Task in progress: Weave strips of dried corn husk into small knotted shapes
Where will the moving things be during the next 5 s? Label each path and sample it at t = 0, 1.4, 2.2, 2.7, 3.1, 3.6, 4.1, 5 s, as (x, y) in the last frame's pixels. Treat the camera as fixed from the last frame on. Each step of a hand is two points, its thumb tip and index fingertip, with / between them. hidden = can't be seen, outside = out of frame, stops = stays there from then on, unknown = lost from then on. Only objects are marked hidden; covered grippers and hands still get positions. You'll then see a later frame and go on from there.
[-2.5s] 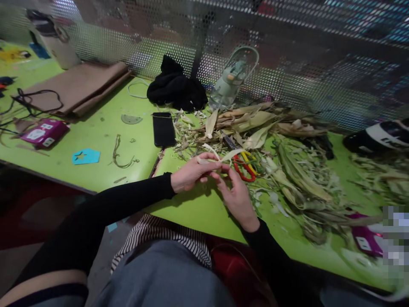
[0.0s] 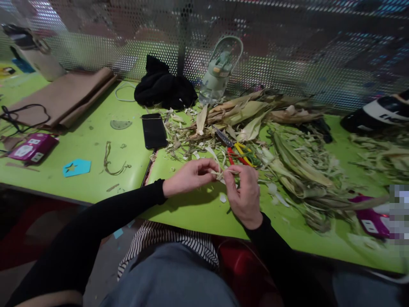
knotted pale corn husk strip: (221, 175) (218, 175) (216, 175) (219, 175) (218, 174) (218, 173) (220, 165) (225, 181)
left hand: (218, 177)/(219, 174) (219, 174)/(214, 183) (211, 175)/(221, 175) (216, 175)/(221, 176) (219, 178)/(219, 174) (220, 178)/(219, 176) (215, 167)/(217, 169) (227, 189)/(226, 185)

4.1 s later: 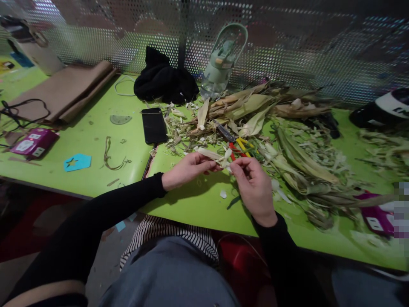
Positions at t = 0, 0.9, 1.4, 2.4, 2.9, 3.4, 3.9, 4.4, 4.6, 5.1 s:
knotted pale corn husk strip: (222, 160) (227, 176) (224, 172) (225, 171) (225, 173) (226, 175) (227, 175) (220, 158) (221, 160) (226, 163)
left hand: (217, 163)/(219, 164) (228, 184)/(227, 181) (229, 178)/(223, 176) (225, 166)/(225, 175) (220, 167)/(221, 173) (225, 175)/(226, 173) (228, 185)/(227, 172) (216, 157)/(220, 154) (218, 160)/(222, 155) (218, 162)/(223, 159)
right hand: (230, 163)/(230, 164) (230, 163)/(228, 167) (234, 162)/(232, 162) (230, 168)/(230, 165) (231, 167)/(230, 166) (231, 166)/(230, 165) (231, 165)/(232, 163) (220, 168)/(224, 166) (219, 168)/(220, 169) (228, 164)/(229, 152)

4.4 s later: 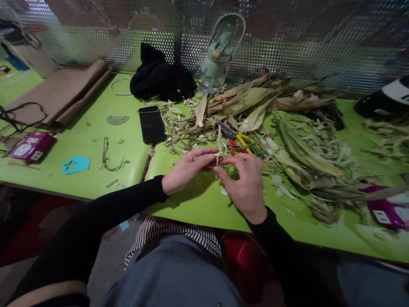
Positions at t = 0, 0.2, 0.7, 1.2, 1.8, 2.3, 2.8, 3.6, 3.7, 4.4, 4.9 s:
knotted pale corn husk strip: (220, 154) (221, 157) (226, 159) (221, 162) (218, 165) (220, 164) (220, 165) (220, 167) (221, 164) (220, 162) (227, 177)
left hand: (216, 154)/(220, 150) (217, 157)/(221, 152) (217, 159)/(222, 156) (216, 165)/(215, 162) (220, 170)/(219, 161) (217, 163)/(211, 164) (216, 166)/(213, 166) (223, 167)/(221, 167) (222, 167)/(220, 166) (220, 162)/(218, 156) (228, 186)/(228, 180)
right hand: (219, 165)/(223, 163) (219, 165)/(220, 166) (228, 161)/(228, 149) (221, 164)/(222, 165) (223, 166)/(218, 163) (227, 167)/(222, 163) (226, 166)/(223, 165) (221, 166)/(225, 159) (220, 166)/(228, 155) (220, 169)/(223, 177) (225, 161)/(222, 165)

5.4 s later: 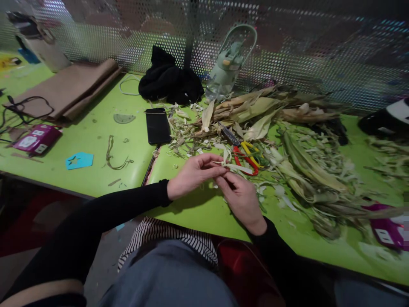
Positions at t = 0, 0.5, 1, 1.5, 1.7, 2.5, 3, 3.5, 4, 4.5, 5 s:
knotted pale corn husk strip: (228, 167) (224, 171) (228, 166) (224, 173) (226, 174) (235, 167) (226, 168) (225, 171) (226, 173) (226, 172) (220, 163)
left hand: (226, 170)/(224, 161) (226, 171)/(226, 163) (223, 170)/(224, 162) (222, 177)/(218, 172) (227, 177)/(219, 179) (215, 153)/(214, 149) (229, 165)/(224, 169) (230, 178)/(229, 174) (230, 180)/(227, 178) (228, 175)/(229, 172) (225, 161)/(218, 157)
right hand: (215, 177)/(216, 185) (214, 183)/(216, 195) (234, 173)/(233, 172) (227, 170)/(228, 176) (228, 171)/(228, 175) (240, 163)/(238, 166) (225, 171)/(227, 173) (229, 169)/(230, 173) (230, 170)/(227, 170) (235, 165)/(231, 166) (210, 176)/(210, 176)

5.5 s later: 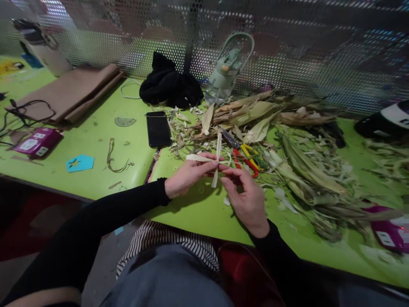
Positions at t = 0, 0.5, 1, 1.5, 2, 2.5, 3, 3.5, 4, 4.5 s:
knotted pale corn husk strip: (217, 163) (217, 164) (224, 172) (220, 167) (223, 174) (218, 164) (222, 176) (222, 174) (222, 177) (225, 175)
left hand: (220, 161)/(220, 160) (221, 165)/(221, 162) (216, 186)/(236, 166) (223, 168)/(221, 162) (227, 179)/(226, 172) (219, 166)/(217, 159) (226, 187)/(225, 180) (230, 173)/(220, 177) (223, 182)/(220, 183) (231, 180)/(219, 189)
right hand: (219, 177)/(221, 172) (218, 181)/(218, 181) (222, 181)/(218, 173) (216, 186)/(210, 180) (227, 176)/(227, 174) (221, 179)/(220, 178) (225, 177)/(228, 177) (227, 177)/(229, 176) (226, 181)/(219, 177) (225, 178)/(222, 173)

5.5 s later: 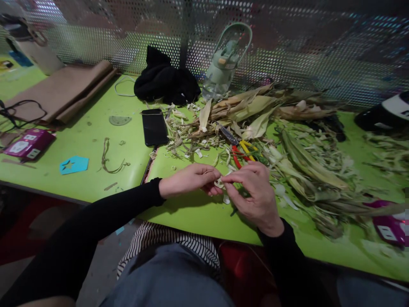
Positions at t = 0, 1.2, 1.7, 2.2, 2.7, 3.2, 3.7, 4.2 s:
knotted pale corn husk strip: (220, 182) (221, 180) (219, 180) (220, 181) (224, 180) (226, 178) (229, 185) (225, 178)
left hand: (226, 174)/(222, 184) (221, 182)/(224, 184) (223, 184)/(229, 183) (226, 184)/(232, 182) (227, 182)/(232, 179) (229, 181)/(229, 176) (225, 186)/(224, 186) (229, 182)/(226, 180)
right hand: (225, 180)/(221, 181) (226, 179)/(224, 177) (226, 179)/(223, 176) (226, 181)/(221, 178) (229, 173)/(224, 171) (234, 172)/(231, 170) (231, 173)/(230, 172) (231, 174)/(227, 168)

